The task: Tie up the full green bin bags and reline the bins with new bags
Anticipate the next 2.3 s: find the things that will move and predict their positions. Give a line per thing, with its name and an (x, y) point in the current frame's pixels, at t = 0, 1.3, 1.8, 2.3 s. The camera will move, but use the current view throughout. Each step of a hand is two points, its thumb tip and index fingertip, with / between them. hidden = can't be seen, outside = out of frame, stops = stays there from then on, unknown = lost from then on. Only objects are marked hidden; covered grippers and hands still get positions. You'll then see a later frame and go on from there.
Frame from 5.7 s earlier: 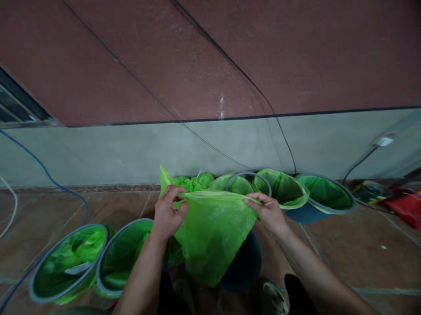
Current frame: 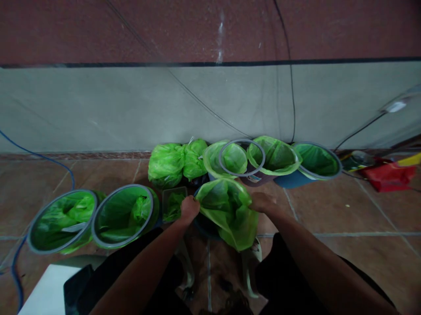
green bin bag: (226, 210) (223, 219) (226, 219) (222, 215)
left hand: (195, 201)/(197, 203) (214, 198)/(213, 187) (206, 199)/(206, 196) (203, 189)/(203, 194)

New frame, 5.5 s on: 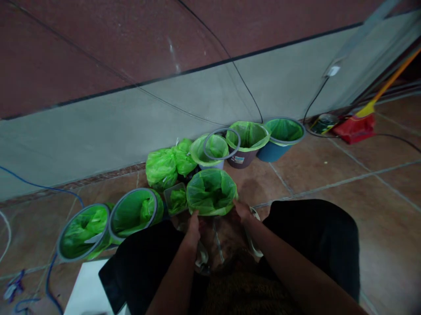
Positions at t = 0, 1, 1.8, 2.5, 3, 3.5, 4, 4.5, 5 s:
dark blue round bin: (212, 199) (212, 199) (212, 199) (213, 197) (215, 191) (215, 192) (212, 195) (215, 195) (215, 192)
left hand: (199, 211)/(201, 216) (210, 219)/(205, 216) (202, 217)/(202, 218) (209, 215)/(212, 217) (197, 202)/(204, 195) (220, 210)/(221, 210) (206, 213)/(208, 214) (200, 207)/(202, 210) (209, 214)/(214, 202)
right hand: (232, 200)/(231, 205) (229, 212)/(230, 208) (236, 210)/(233, 209) (227, 210)/(224, 212) (221, 207)/(216, 201) (241, 200)/(237, 199) (229, 205)/(225, 206) (229, 207)/(227, 209) (212, 212)/(210, 207)

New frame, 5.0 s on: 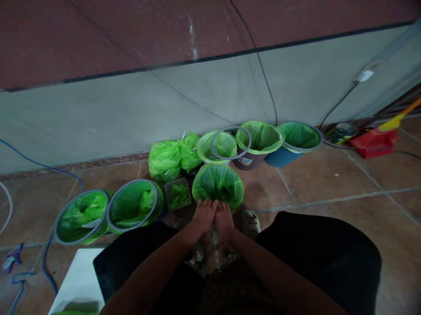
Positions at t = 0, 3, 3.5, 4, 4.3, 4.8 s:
left hand: (210, 216)/(217, 204) (229, 214)/(232, 210) (209, 205)/(214, 205) (224, 212)/(228, 208) (226, 213)/(228, 213) (224, 214)/(226, 213)
right hand: (214, 214)/(212, 209) (231, 195)/(235, 194) (250, 187)/(248, 188) (251, 205)/(252, 197) (248, 201)/(245, 199) (241, 199)/(240, 201)

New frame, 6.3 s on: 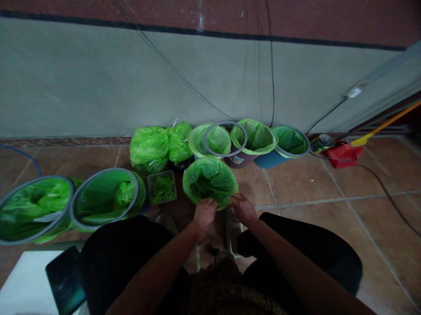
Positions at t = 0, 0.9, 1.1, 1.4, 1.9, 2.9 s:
left hand: (215, 209)/(215, 211) (191, 202)/(195, 205) (192, 205)/(198, 196) (212, 212)/(213, 213) (207, 213)/(208, 214) (212, 212)/(215, 212)
right hand: (235, 202)/(229, 203) (210, 210)/(205, 205) (224, 206)/(219, 204) (227, 208)/(222, 208) (225, 200)/(223, 202) (224, 205)/(221, 207)

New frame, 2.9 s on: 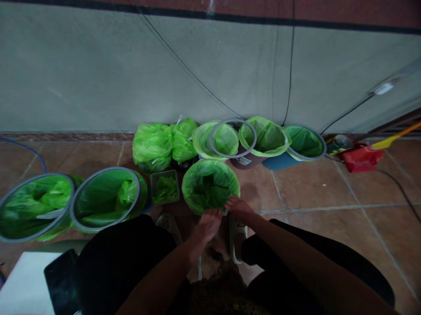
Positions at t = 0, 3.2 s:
left hand: (216, 217)/(219, 216) (188, 185)/(188, 180)

